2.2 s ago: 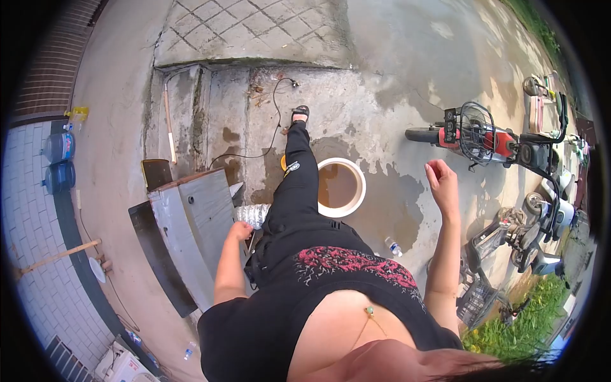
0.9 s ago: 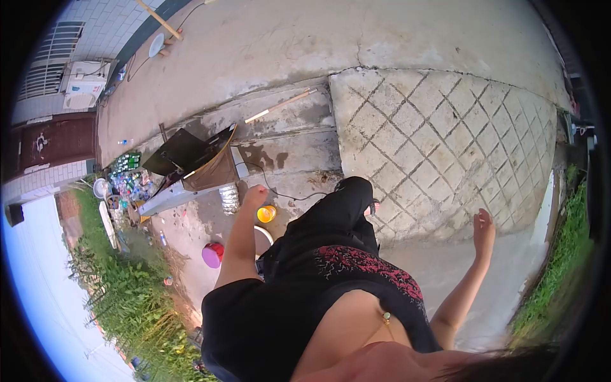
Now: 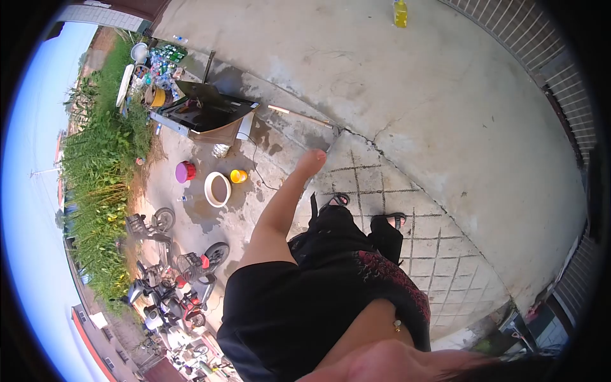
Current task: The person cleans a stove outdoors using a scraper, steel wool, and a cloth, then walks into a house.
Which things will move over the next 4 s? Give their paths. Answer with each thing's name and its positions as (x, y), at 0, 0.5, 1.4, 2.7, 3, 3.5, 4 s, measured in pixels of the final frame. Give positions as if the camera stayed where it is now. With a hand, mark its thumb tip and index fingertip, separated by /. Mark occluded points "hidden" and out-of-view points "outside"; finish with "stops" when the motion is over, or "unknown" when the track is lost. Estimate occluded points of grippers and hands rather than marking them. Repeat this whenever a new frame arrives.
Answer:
left hand: (324, 158)/(323, 157) (336, 197)/(330, 202) (462, 167)/(455, 169) (567, 174)/(565, 178) (565, 151)/(564, 157) (533, 40)/(530, 41) (537, 90)/(537, 97)
right hand: (410, 294)/(411, 291) (536, 182)/(535, 177) unknown

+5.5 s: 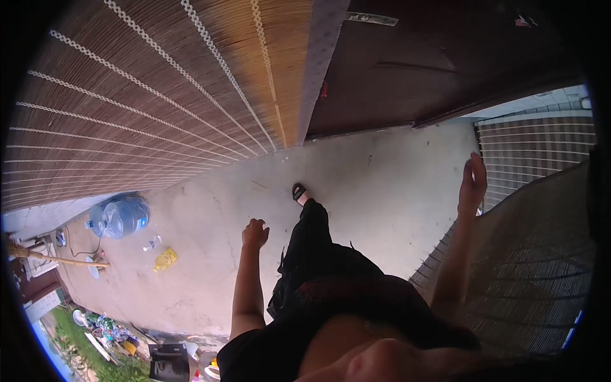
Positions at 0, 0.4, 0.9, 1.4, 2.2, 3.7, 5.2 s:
dark red door with metal handle: (449, 62) (449, 62) (449, 62) (427, 4) (386, 10) outside hidden
left hand: (266, 229)/(262, 222) (264, 244)/(259, 243) (349, 225)/(342, 228) (327, 208)/(319, 209) (336, 138)/(328, 138) (252, 17)/(248, 21) (180, 76)/(183, 81)
right hand: (469, 168)/(475, 163) (335, 32)/(348, 25) (328, 19)/(325, 26) outside outside outside unknown

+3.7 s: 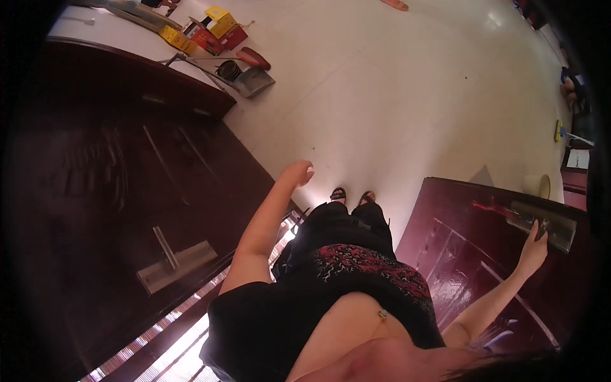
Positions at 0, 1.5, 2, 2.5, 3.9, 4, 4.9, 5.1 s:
left hand: (312, 174)/(310, 169) (260, 112)/(259, 117) (258, 62)/(258, 66) outside outside outside outside outside

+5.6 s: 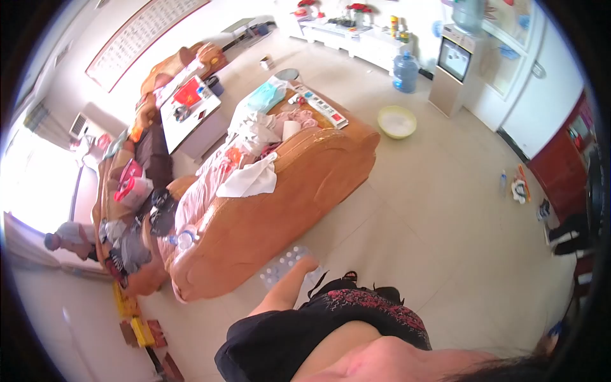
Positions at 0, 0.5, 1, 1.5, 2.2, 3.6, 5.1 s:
left hand: (315, 266)/(312, 266) (366, 257)/(364, 258) (358, 278)/(354, 281) (405, 226)/(401, 225) (338, 266)/(332, 266) (281, 288)/(278, 285) (324, 353)/(325, 351)
right hand: (412, 326)/(411, 329) (471, 219)/(470, 221) (459, 272)/(460, 272) (459, 245)/(457, 247) (463, 265)/(465, 264) unknown

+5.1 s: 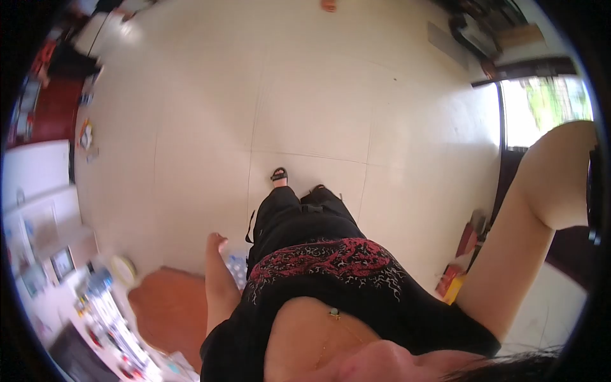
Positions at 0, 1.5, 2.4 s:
left hand: (225, 238)/(223, 239) (436, 12)/(434, 11) outside

